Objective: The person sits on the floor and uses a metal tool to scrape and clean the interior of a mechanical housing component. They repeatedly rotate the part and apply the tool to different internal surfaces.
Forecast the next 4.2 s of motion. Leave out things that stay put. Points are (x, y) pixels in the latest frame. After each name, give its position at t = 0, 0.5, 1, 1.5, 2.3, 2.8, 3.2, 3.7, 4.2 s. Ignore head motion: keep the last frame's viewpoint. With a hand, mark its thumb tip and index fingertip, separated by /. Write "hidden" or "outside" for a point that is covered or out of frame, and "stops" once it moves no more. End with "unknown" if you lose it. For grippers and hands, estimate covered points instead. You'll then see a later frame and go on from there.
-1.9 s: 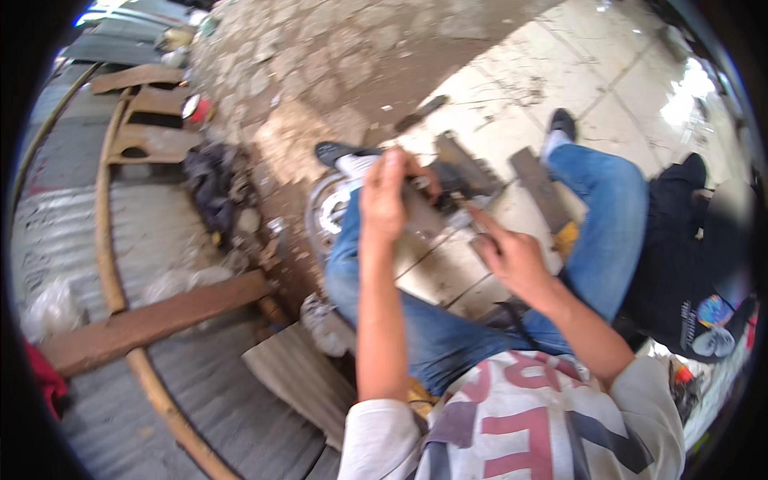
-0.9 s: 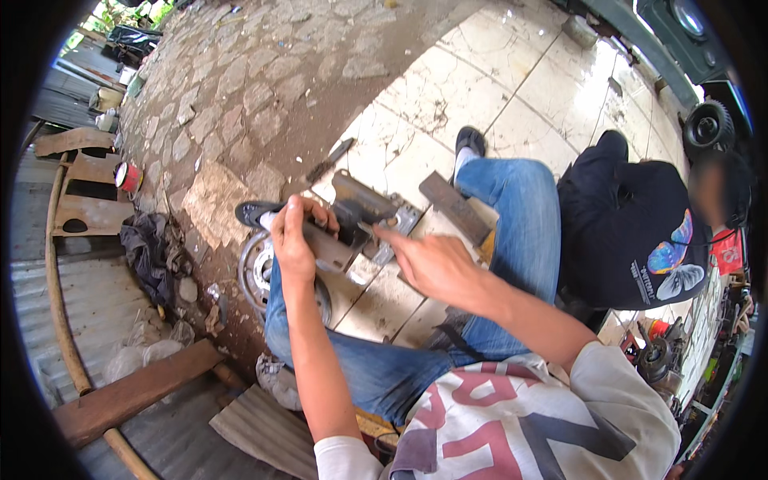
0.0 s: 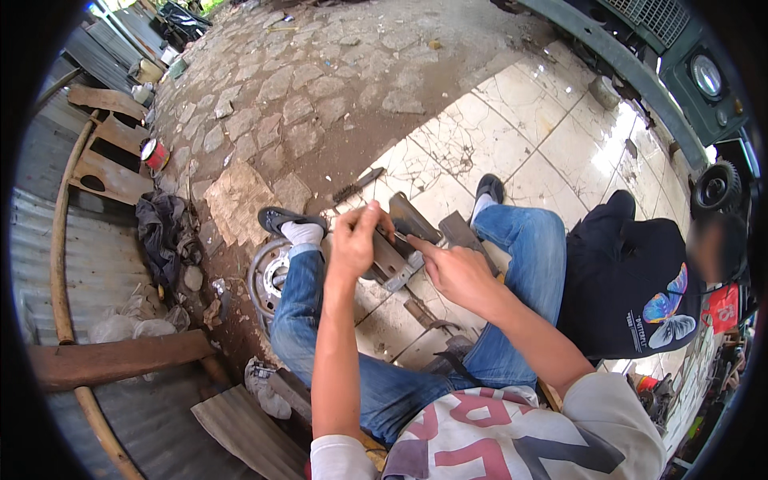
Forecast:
metal mechanical housing with brackets: (401, 245) (398, 245) (384, 239) (396, 241) (389, 243) (379, 252) (379, 250) (396, 242) (390, 246)
thin metal scraping tool: (407, 240) (418, 247) (418, 249) (425, 240) (419, 250) (408, 251) (414, 259) (412, 241) (398, 235)
left hand: (370, 199)/(388, 230) (375, 200)/(391, 229) (360, 190)/(378, 219) (377, 187)/(393, 218) (360, 186)/(383, 218) (350, 200)/(375, 230) (346, 200)/(375, 231) (367, 196)/(388, 230) (357, 201)/(381, 230)
right hand: (431, 262)/(415, 238) (438, 261)/(422, 243) (441, 271)/(424, 254) (444, 259)/(430, 243) (444, 264)/(430, 250) (427, 270)/(416, 254) (437, 273)/(425, 261) (434, 258)/(423, 246) (418, 248)/(404, 234)

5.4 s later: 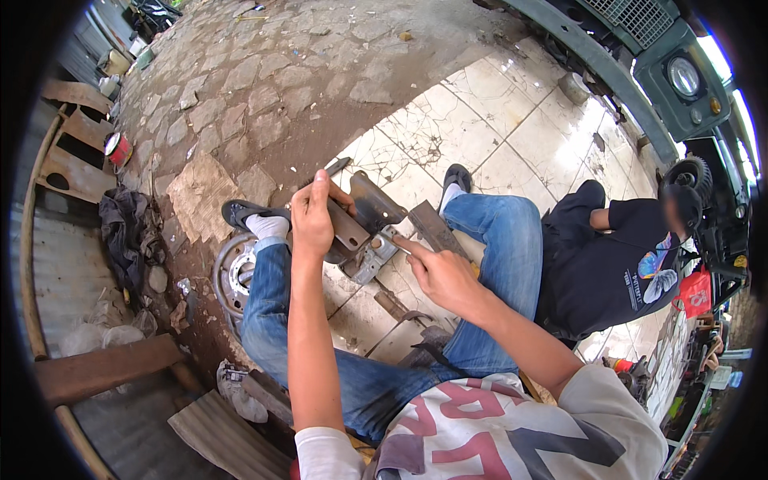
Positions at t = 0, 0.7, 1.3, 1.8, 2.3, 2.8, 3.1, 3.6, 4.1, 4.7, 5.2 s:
metal mechanical housing with brackets: (362, 221) (361, 230) (349, 228) (351, 241) (356, 241) (361, 244) (367, 246) (365, 237) (360, 232) (354, 231) (351, 230)
thin metal scraping tool: (395, 239) (370, 230) (377, 243) (384, 255) (363, 231) (366, 239) (374, 242) (373, 241) (374, 237) (388, 250) (386, 245)
left hand: (321, 171)/(348, 203) (322, 183)/(348, 212) (301, 177)/(324, 209) (306, 197)/(333, 227) (305, 198)/(339, 231) (299, 205)/(342, 237) (307, 201)/(349, 235) (316, 197)/(346, 229) (306, 190)/(336, 220) (299, 185)/(334, 215) (294, 185)/(329, 214)
right hand: (412, 257)/(398, 238) (395, 253)/(379, 231) (398, 266)/(385, 243) (403, 280)/(389, 255) (383, 257)/(370, 230) (389, 269)/(373, 237) (402, 277)/(383, 242) (399, 271)/(383, 243) (397, 259)/(380, 236) (422, 275)/(398, 247) (413, 268)/(396, 248)

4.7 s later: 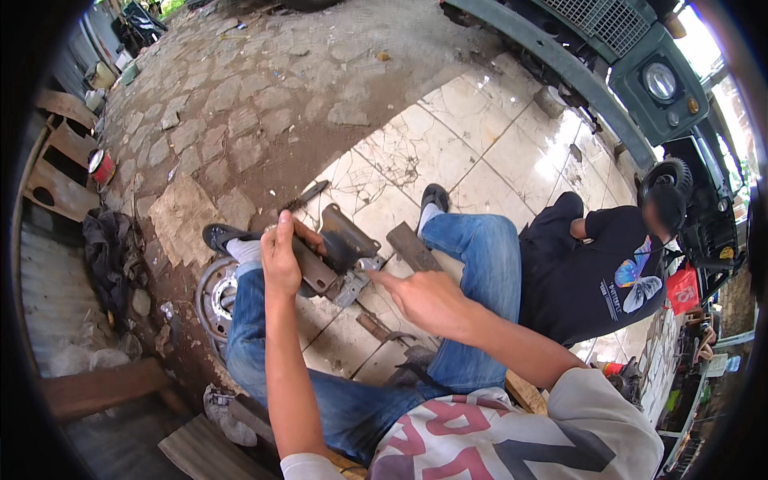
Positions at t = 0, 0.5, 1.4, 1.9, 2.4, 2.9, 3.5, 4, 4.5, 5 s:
thin metal scraping tool: (370, 274) (368, 269) (360, 260) (353, 253) (348, 244) (353, 245) (365, 265) (373, 271) (371, 278) (367, 273)
left hand: (281, 211)/(315, 240) (275, 211)/(310, 239) (290, 219)/(317, 245) (295, 217)/(321, 245) (306, 208)/(328, 238) (308, 210)/(328, 242) (292, 213)/(315, 241) unknown
right hand: (404, 297)/(379, 270) (395, 290)/(377, 272) (386, 280)/(373, 266) (381, 274)/(365, 257) (376, 263)/(360, 245) (374, 265)/(362, 249) (386, 283)/(374, 267) (390, 289)/(378, 273) (393, 297)/(381, 281) (386, 290)/(373, 274)

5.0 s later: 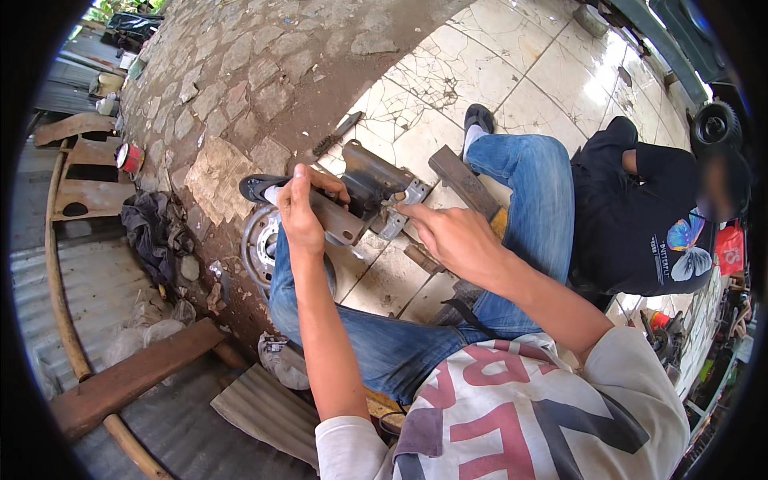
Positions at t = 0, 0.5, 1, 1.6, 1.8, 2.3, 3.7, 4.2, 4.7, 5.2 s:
metal mechanical housing with brackets: (362, 197) (366, 195) (359, 191) (344, 190) (336, 202) (338, 208) (374, 193) (377, 188) (363, 192) (354, 195)
thin metal scraping tool: (397, 208) (383, 192) (399, 208) (386, 206) (381, 218) (386, 214) (406, 208) (393, 196) (377, 196) (387, 207)
left hand: (297, 165)/(332, 189) (311, 160)/(348, 186) (310, 160)/(333, 170) (310, 174)/(302, 168) (300, 185)/(294, 176) (305, 199)/(296, 188) (328, 167)/(357, 183) (337, 169)/(363, 181) (314, 176)/(344, 187) (284, 175)/(334, 188)
right hand: (419, 225)/(405, 209) (407, 211)/(393, 195) (420, 233)/(404, 206) (405, 231)/(390, 206) (396, 236)/(383, 210) (402, 236)/(389, 208) (433, 232)/(413, 207) (419, 219)/(403, 192) (411, 222)/(392, 198) (417, 230)/(398, 206)

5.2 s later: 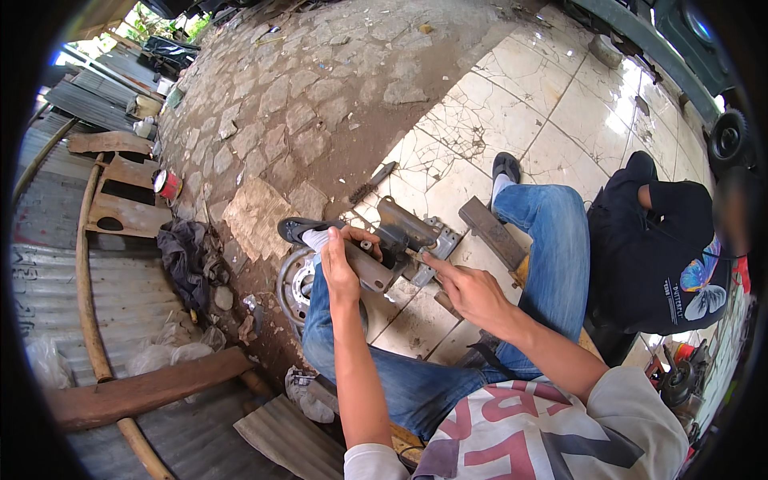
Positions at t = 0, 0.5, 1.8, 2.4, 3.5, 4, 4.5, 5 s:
thin metal scraping tool: (420, 257) (403, 246) (411, 247) (426, 250) (423, 256) (431, 255) (431, 254) (418, 258)
left hand: (328, 227)/(372, 239) (338, 229)/(384, 245) (341, 213)/(365, 226) (351, 213)/(376, 227) (342, 217)/(371, 228) (341, 222)/(370, 233) stops
right hand: (447, 278)/(430, 256) (426, 272)/(412, 246) (434, 266)/(416, 247) (447, 272)/(432, 254) (430, 269)/(427, 257) (435, 266)/(429, 249) (437, 270)/(427, 247) (438, 276)/(423, 253)

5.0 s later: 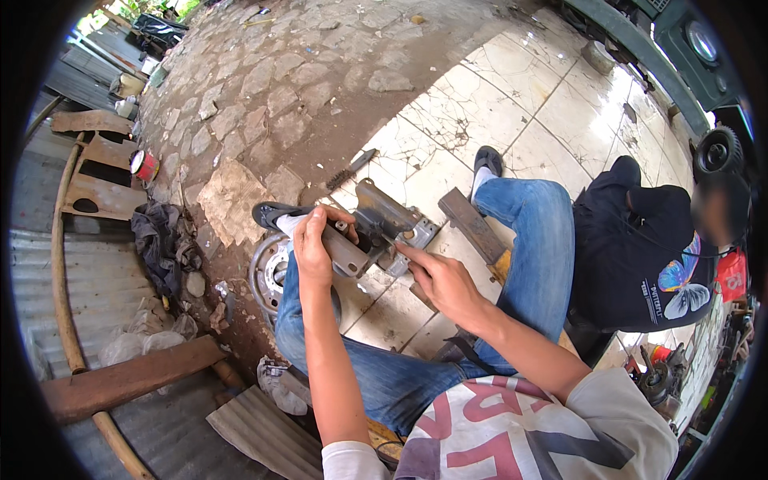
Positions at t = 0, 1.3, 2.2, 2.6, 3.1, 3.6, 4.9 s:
metal mechanical housing with brackets: (368, 232) (390, 230) (390, 231) (394, 233) (381, 235) (379, 246) (379, 247)
thin metal scraping tool: (396, 246) (397, 228) (399, 235) (405, 243) (395, 249) (386, 228) (386, 246)
left hand: (318, 207)/(347, 219) (347, 198)/(372, 215) (345, 200)/(370, 218) (345, 199)/(371, 217) (326, 205)/(354, 219) (331, 215)/(358, 227) (320, 222)/(360, 235)
right hand: (416, 265)/(401, 241) (417, 249)/(400, 226) (412, 261)/(404, 231) (418, 270)/(411, 240) (409, 274)/(400, 244) (401, 246)/(392, 224) (401, 264)/(396, 247)

